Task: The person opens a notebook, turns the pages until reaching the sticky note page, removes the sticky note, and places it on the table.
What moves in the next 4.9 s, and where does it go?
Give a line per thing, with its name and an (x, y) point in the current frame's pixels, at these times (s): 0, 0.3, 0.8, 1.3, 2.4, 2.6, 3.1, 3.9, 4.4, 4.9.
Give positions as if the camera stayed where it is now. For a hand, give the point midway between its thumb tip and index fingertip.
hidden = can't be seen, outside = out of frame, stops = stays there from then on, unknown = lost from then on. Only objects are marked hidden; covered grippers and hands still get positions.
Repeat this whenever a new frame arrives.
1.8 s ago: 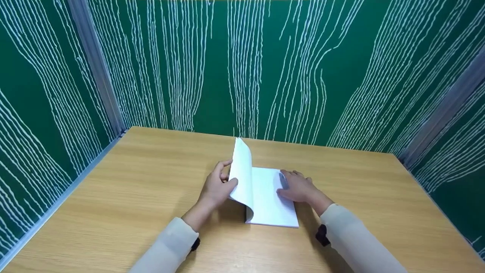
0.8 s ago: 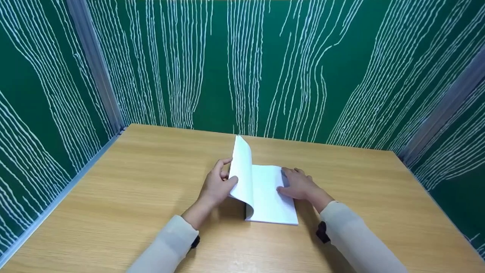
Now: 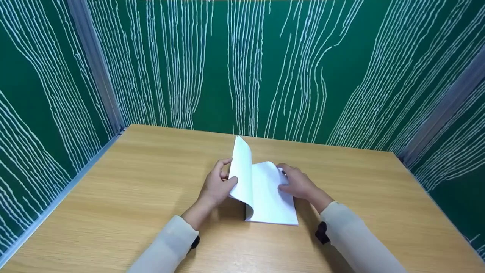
right hand: (287, 174) (290, 170) (294, 165) (291, 164) (271, 175) (266, 178) (260, 179) (270, 178) (286, 177) (289, 177)

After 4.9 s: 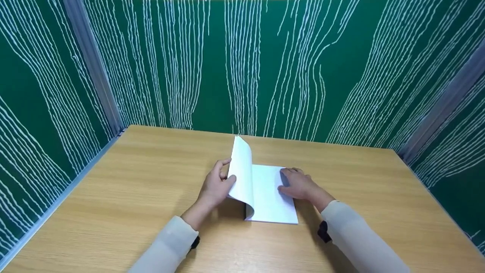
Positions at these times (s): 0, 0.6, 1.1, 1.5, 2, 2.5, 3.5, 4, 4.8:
right hand: (288, 176) (288, 176) (286, 175) (287, 172) (292, 165) (294, 163) (282, 171) (274, 174) (260, 175)

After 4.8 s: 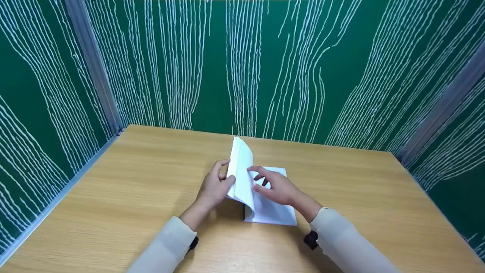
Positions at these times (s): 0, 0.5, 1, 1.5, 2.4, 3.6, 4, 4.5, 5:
right hand: (259, 176) (257, 176) (259, 174) (277, 174) (286, 176) (284, 175) (285, 173) (287, 166) (283, 168)

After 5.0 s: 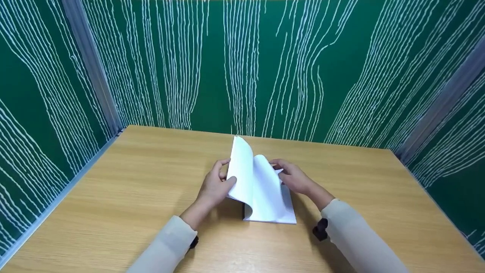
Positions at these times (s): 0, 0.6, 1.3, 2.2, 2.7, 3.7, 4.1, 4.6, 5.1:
right hand: (282, 167) (273, 168) (264, 175) (254, 174) (253, 171) (282, 173) (284, 176) stops

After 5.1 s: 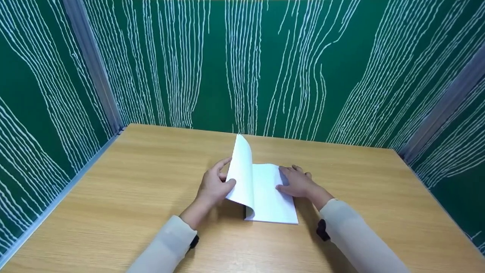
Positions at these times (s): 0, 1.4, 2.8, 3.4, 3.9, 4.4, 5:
right hand: (287, 175) (292, 166) (278, 165) (260, 176) (253, 178) (266, 183) (269, 188)

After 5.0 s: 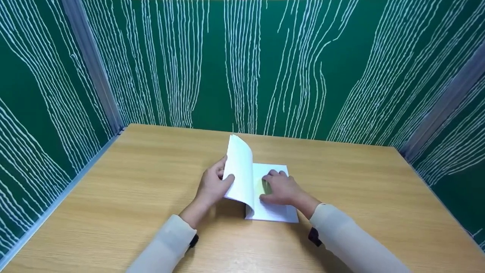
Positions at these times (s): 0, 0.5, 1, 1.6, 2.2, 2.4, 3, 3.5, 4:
yellow sticky note: (262, 185) (262, 185) (263, 186) (263, 188) (265, 187) (266, 184) (272, 173) (297, 173) (299, 179)
right hand: (270, 187) (271, 186) (267, 186) (265, 189) (275, 186) (278, 183) (286, 171) (310, 170) (314, 178)

